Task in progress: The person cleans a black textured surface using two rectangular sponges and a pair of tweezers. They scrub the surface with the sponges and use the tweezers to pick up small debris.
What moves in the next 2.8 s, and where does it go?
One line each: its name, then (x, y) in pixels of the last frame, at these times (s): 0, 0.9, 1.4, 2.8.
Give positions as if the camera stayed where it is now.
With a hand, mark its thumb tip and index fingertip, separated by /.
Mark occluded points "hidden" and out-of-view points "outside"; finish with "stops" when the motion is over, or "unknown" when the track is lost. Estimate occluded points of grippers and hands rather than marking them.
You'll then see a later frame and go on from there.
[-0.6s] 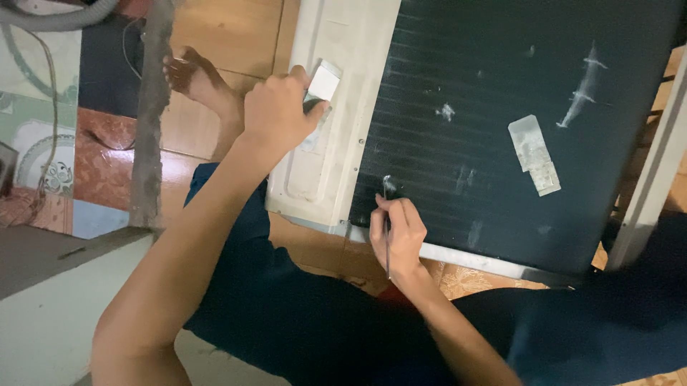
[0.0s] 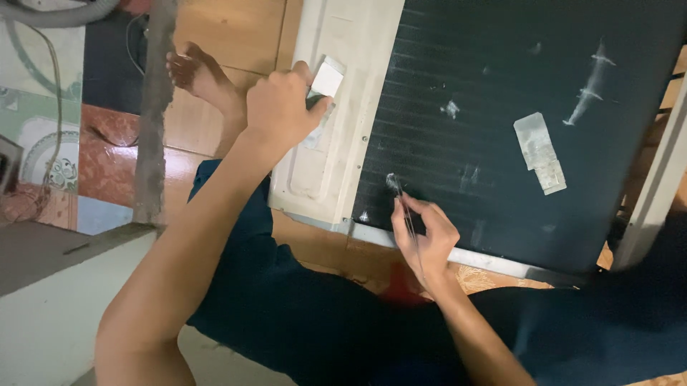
metal tweezers: (410, 227) (397, 233) stops
right hand: (397, 206)/(406, 197) (392, 208)/(394, 199) stops

